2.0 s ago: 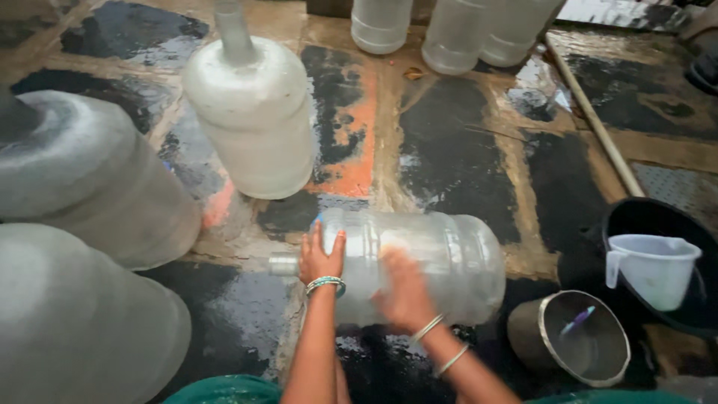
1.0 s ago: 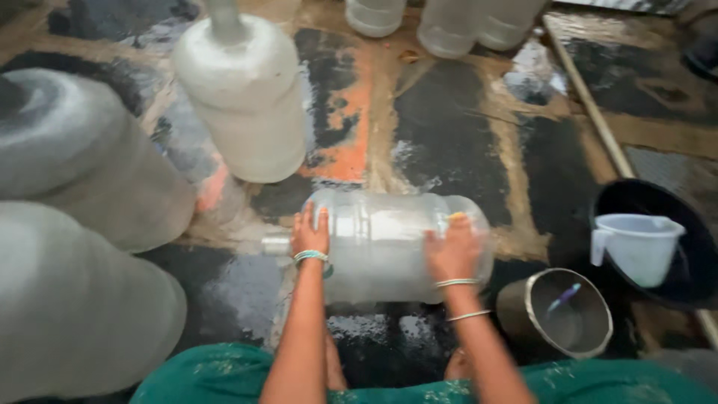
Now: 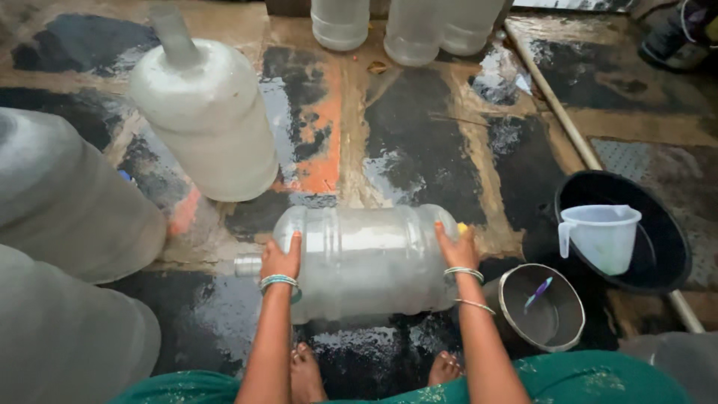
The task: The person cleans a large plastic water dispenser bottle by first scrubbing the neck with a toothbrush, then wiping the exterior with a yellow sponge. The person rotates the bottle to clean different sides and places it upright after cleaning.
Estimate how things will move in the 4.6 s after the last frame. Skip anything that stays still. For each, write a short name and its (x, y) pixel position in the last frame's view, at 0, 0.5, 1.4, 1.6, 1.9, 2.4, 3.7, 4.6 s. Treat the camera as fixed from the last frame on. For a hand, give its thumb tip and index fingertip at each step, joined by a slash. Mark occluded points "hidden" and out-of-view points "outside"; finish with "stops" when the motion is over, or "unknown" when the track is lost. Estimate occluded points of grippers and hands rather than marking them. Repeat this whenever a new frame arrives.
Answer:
yellow sponge: (462, 229) (327, 228) (316, 220) (314, 218) (353, 221) (386, 241) (420, 219) (311, 205)
left hand: (297, 235)/(270, 241) (297, 230)/(268, 230) (299, 225)/(272, 221) (300, 224)/(274, 219) (302, 223)/(277, 218) (297, 226)/(275, 220) (301, 223)/(270, 228) (300, 215)/(278, 211)
right hand: (435, 229)/(473, 228) (325, 260)/(334, 234) (332, 195)/(344, 204) (315, 244)/(313, 226) (343, 254)/(358, 224) (364, 280)/(383, 245) (390, 238)/(423, 215) (308, 219)/(314, 211)

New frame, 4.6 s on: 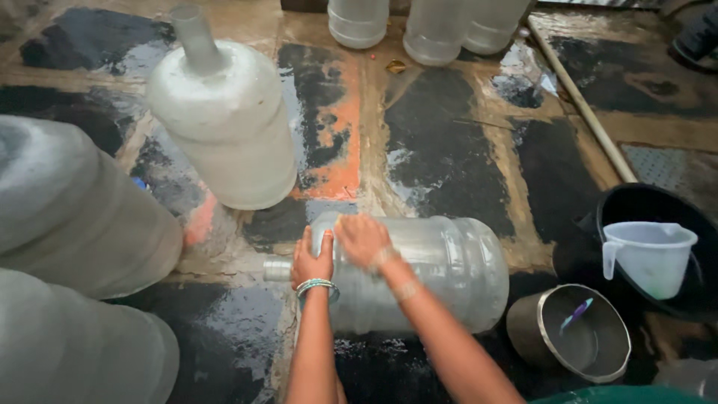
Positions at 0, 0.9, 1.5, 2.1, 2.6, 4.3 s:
large clear plastic water bottle: (402, 274) (396, 278) (397, 286) (397, 284) (400, 277) (381, 282)
yellow sponge: (340, 221) (410, 286) (506, 269) (414, 258) (361, 267) (482, 327)
left hand: (330, 234)/(305, 228) (324, 234)/(301, 228) (329, 252)/(288, 244) (332, 244)/(295, 237) (333, 237)/(304, 229) (329, 257)/(279, 251)
right hand: (338, 237)/(342, 227) (398, 334)/(419, 292) (473, 268)/(505, 265) (390, 302)/(412, 265) (352, 309)/(359, 265) (524, 268)/(522, 276)

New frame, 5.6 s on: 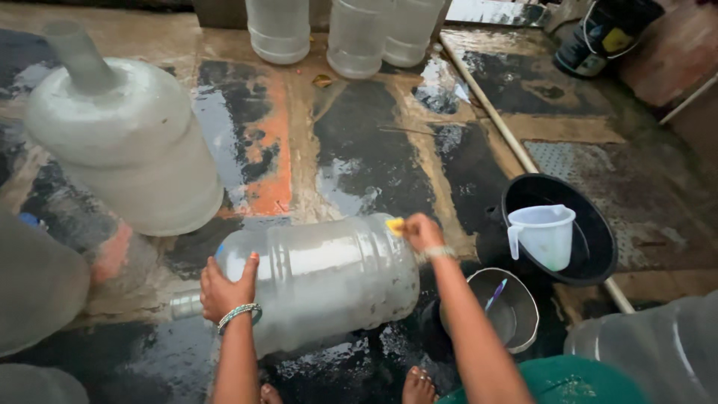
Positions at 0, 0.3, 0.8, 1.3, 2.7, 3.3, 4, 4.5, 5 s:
large clear plastic water bottle: (314, 281) (311, 280) (326, 301) (309, 204) (314, 187) (281, 186) (324, 152) (331, 228) (316, 212)
yellow sponge: (395, 227) (416, 271) (447, 309) (523, 400) stops
left hand: (258, 258)/(209, 258) (252, 260)/(206, 260) (195, 300)/(208, 307) (4, 180)/outside (183, 218)/(163, 192) (163, 208)/(145, 197) (78, 180)/(62, 163) (130, 232)/(122, 206) (83, 155)/(110, 160)
right hand: (403, 231)/(408, 230) (424, 274)/(419, 267) (415, 244)/(418, 259) (496, 216)/(438, 212) (528, 213)/(510, 192) (486, 267)/(471, 266) (548, 205)/(516, 179) (525, 202)/(480, 195) (487, 193)/(454, 185)

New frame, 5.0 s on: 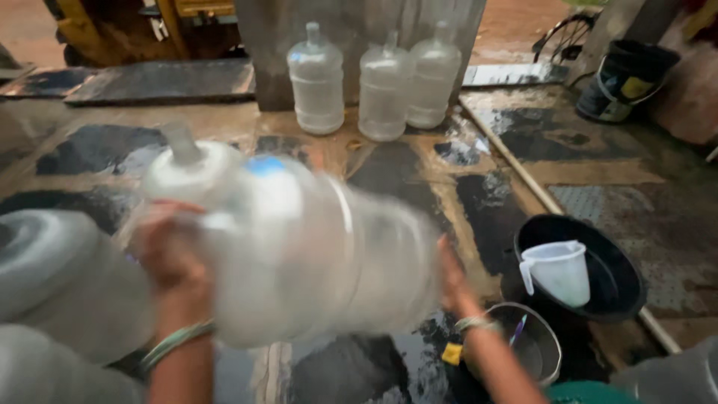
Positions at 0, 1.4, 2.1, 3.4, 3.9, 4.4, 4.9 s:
large clear plastic water bottle: (320, 252) (340, 268) (334, 267) (370, 276) (376, 217) (374, 285) (403, 210)
left hand: (181, 219)/(194, 221) (201, 232)/(211, 230) (203, 241)/(203, 242) (238, 265)/(232, 267) (196, 240)/(204, 243) (246, 286)/(248, 294) (221, 251)/(239, 246)
right hand: (451, 235)/(436, 233) (452, 251)/(450, 255) (462, 257)/(458, 273) (462, 231)/(485, 248) (533, 221)/(515, 200) (460, 243)/(476, 260) (508, 181)/(536, 170)

